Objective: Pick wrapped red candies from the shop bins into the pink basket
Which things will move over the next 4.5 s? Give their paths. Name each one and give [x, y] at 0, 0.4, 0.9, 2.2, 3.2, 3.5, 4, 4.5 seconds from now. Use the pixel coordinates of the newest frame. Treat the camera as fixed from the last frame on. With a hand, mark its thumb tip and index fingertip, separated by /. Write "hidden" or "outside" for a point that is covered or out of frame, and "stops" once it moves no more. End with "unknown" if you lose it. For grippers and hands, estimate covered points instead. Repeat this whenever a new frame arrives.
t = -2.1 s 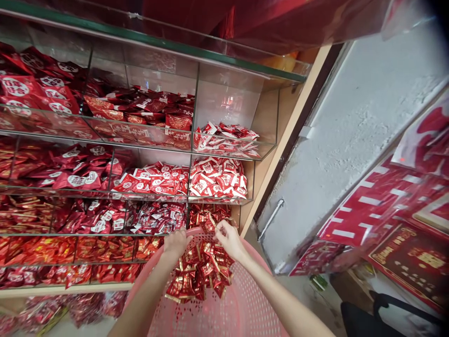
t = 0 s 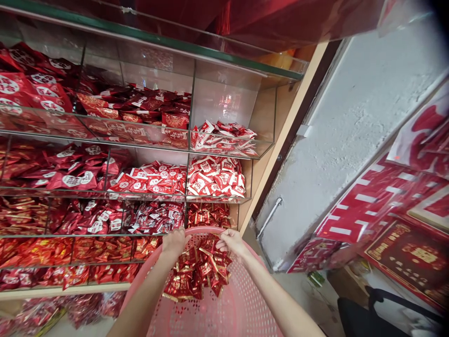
right hand: [218, 236]/[221, 237] [217, 239]/[224, 239] [210, 245]/[218, 246] [207, 224]/[212, 219] [213, 270]/[211, 260] [209, 269]/[208, 260] [206, 270]/[209, 255] [203, 220]/[202, 212]

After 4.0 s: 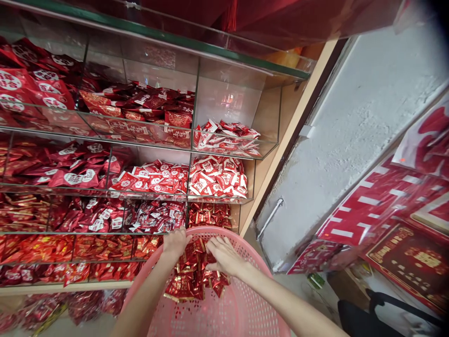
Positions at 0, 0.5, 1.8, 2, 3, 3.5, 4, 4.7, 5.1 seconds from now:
right hand: [207, 270]/[210, 255] [204, 220]/[203, 211] [213, 228]/[213, 221] [215, 239]/[215, 233] [221, 213]/[219, 207] [223, 211]/[217, 204] [222, 216]/[215, 204] [209, 247]/[201, 240] [215, 218]/[214, 216]

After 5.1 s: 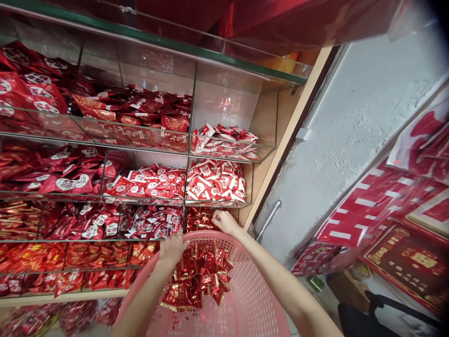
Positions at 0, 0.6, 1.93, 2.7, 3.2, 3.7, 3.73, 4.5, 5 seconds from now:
pink perforated plastic basket: [201, 298] [202, 296] [202, 302] [202, 306] [200, 307] [201, 306] [201, 307] [198, 294] [201, 302]
right hand: [213, 222]/[213, 220] [214, 226]/[213, 212] [220, 249]/[217, 224] [225, 315]/[220, 311] outside [227, 311]/[227, 311] [227, 311]/[227, 311] [215, 219]/[218, 215] [225, 222]/[223, 212]

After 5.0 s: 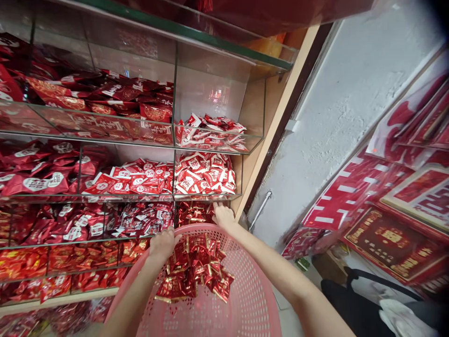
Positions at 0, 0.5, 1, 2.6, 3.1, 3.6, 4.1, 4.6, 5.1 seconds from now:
pink perforated plastic basket: [194, 293] [194, 297] [193, 296] [191, 285] [190, 283] [190, 286] stops
right hand: [216, 215]/[214, 206] [231, 279]/[218, 265] [227, 271]/[225, 271] [208, 218]/[211, 214] [206, 216]/[209, 213] [211, 217]/[214, 208] [230, 258]/[222, 237] [235, 279]/[220, 264] [228, 263]/[222, 260]

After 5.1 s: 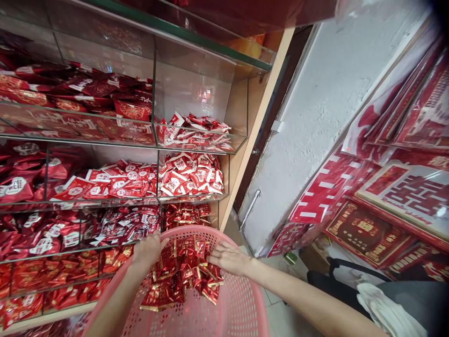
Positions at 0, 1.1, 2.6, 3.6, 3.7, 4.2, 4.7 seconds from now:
pink perforated plastic basket: [178, 294] [181, 289] [181, 292] [168, 311] [169, 312] [173, 307] [172, 309]
left hand: [166, 238]/[156, 237] [165, 239]/[157, 238] [166, 239]/[156, 238] [148, 258]/[139, 257] [148, 257]/[139, 256] [158, 252]/[148, 250] [156, 251]/[146, 249]
right hand: [217, 265]/[211, 262] [203, 216]/[196, 210] [215, 268]/[205, 256] [211, 267]/[196, 257] [210, 252]/[197, 244] [197, 227]/[199, 223] [203, 221]/[202, 220]

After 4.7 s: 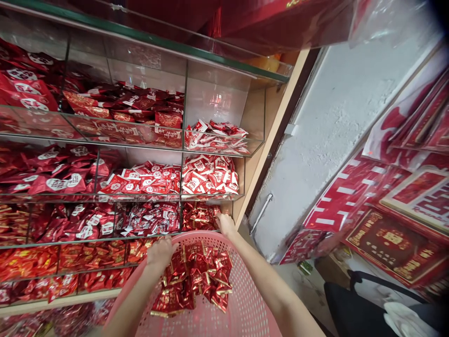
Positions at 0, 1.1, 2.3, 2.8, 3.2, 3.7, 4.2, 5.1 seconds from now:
pink perforated plastic basket: [191, 298] [189, 297] [190, 292] [193, 293] [191, 293] [192, 291] [193, 287] [195, 295]
right hand: [218, 220]/[216, 219] [226, 245]/[223, 250] [212, 215]/[214, 213] [218, 216]/[218, 212] [210, 231]/[210, 230] [216, 228]/[213, 227] [204, 220]/[206, 222] [207, 232]/[214, 235]

